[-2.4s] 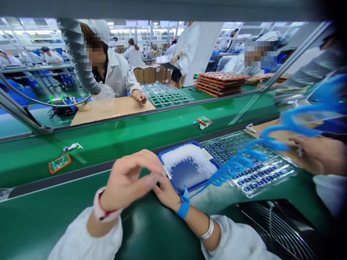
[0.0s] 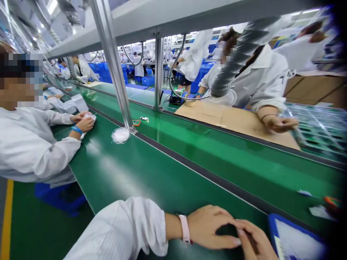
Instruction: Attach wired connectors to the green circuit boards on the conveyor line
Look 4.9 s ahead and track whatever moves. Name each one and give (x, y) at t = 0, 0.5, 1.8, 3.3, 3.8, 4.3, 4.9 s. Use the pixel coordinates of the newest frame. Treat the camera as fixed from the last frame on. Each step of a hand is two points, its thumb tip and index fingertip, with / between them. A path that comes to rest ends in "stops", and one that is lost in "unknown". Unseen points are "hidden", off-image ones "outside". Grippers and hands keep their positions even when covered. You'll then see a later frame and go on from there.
green circuit board in orange case: (333, 205) (333, 205) (333, 205) (242, 162) (229, 156) (217, 150) (215, 161)
left hand: (241, 246)/(246, 226) (234, 242)/(243, 225) (235, 227)/(239, 219) (245, 169)/(230, 155) (230, 160)/(224, 151) (213, 154)/(210, 145) (207, 162)/(203, 153)
right hand: (237, 229)/(235, 223) (240, 223)/(233, 219) (236, 213)/(226, 211) (249, 216)/(238, 210) (245, 215)/(234, 209) (249, 217)/(237, 212) (249, 219)/(237, 214)

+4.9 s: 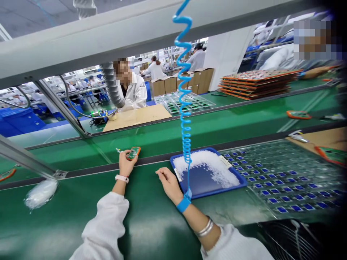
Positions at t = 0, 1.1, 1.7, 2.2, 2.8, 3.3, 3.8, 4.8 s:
green circuit board in orange case: (133, 152) (157, 192) (155, 191) (156, 190) (156, 192) (152, 199) stops
left hand: (136, 156)/(130, 151) (161, 207)/(159, 184) (157, 206)/(157, 185) (157, 201)/(157, 183) (158, 203)/(158, 184) (155, 210)/(155, 191) (154, 193)/(154, 194) (154, 193)/(154, 196)
right hand: (159, 173)/(156, 175) (193, 168)/(193, 170) (198, 169)/(197, 170) (201, 168)/(200, 169) (200, 168)/(200, 172) (174, 178)/(174, 181) (156, 192)/(157, 195) (157, 194)/(158, 198)

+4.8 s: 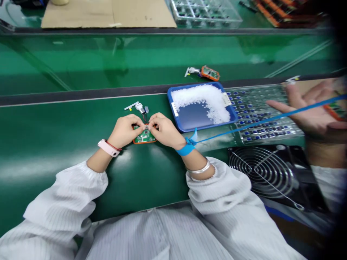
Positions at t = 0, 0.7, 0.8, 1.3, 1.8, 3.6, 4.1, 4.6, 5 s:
green circuit board in orange case: (145, 135) (160, 132) (161, 132) (152, 143) (148, 132) (61, 26) (28, 25) stops
green circuit board in orange case: (210, 73) (210, 73) (210, 73) (210, 73) (210, 73) (210, 73) (132, 62) (160, 97) (153, 118)
left hand: (145, 127)/(145, 130) (146, 127)/(146, 126) (146, 128)/(146, 126) (146, 124)/(147, 125) (147, 128)/(147, 130) (121, 75)/(112, 66) (138, 79)/(126, 58) (152, 110)/(171, 104) (145, 134)/(158, 122)
right hand: (149, 128)/(150, 132) (198, 100)/(197, 105) (198, 101)/(197, 106) (153, 120)/(153, 124) (151, 127)/(152, 131) unknown

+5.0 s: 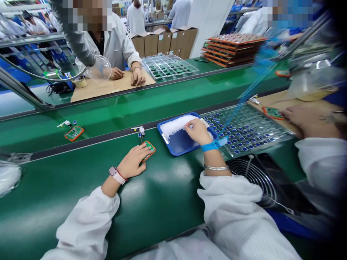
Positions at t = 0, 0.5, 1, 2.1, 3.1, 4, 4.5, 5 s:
green circuit board in orange case: (147, 150) (144, 157) (141, 163) (143, 164) (145, 163) stops
left hand: (145, 164)/(154, 152) (146, 166)/(144, 150) (143, 156)/(145, 156) (144, 156)/(144, 159) (143, 157)/(144, 157) (144, 155)/(147, 155) (145, 156)/(147, 159) (147, 157)/(145, 158)
right hand: (186, 126)/(185, 128) (187, 129)/(187, 132) (148, 150)/(149, 154) (147, 157)/(148, 161) (173, 141)/(171, 144) (148, 152)/(149, 156) stops

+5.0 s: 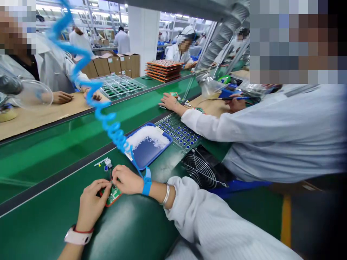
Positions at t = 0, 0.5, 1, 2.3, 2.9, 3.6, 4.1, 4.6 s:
green circuit board in orange case: (111, 195) (112, 195) (111, 195) (111, 193) (48, 140) outside stops
left hand: (111, 185)/(111, 186) (111, 183)/(112, 186) (110, 184)/(110, 184) (121, 200)/(112, 180) (59, 144)/(47, 141) (87, 160)/(82, 152) (104, 186)/(96, 171) (104, 199)/(96, 182)
right hand: (113, 181)/(115, 185) (114, 180)/(116, 184) (114, 179)/(115, 184) (114, 168)/(116, 173) (114, 165)/(114, 171) (111, 174)/(106, 168) (109, 182)/(105, 167) (112, 184)/(107, 171)

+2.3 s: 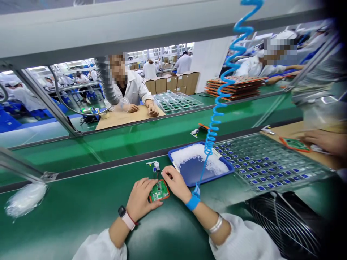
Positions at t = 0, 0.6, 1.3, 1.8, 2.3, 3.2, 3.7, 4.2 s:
green circuit board in orange case: (159, 191) (132, 135) (108, 155) stops
green circuit board in orange case: (204, 128) (204, 128) (204, 128) (204, 128) (204, 128) (204, 128) (162, 139) (158, 142)
left hand: (162, 204)/(159, 182) (132, 139)/(125, 135) (142, 157)/(140, 150) (150, 184)/(146, 168) (148, 195)/(145, 177) (155, 163)/(158, 158) (166, 140)/(161, 147) (150, 141)/(151, 141)
right hand: (163, 172)/(163, 177) (165, 170)/(162, 175) (158, 176)/(155, 170) (154, 182)/(153, 169) (156, 186)/(154, 172) (163, 166)/(160, 168) (168, 164)/(163, 165) (163, 166)/(163, 165)

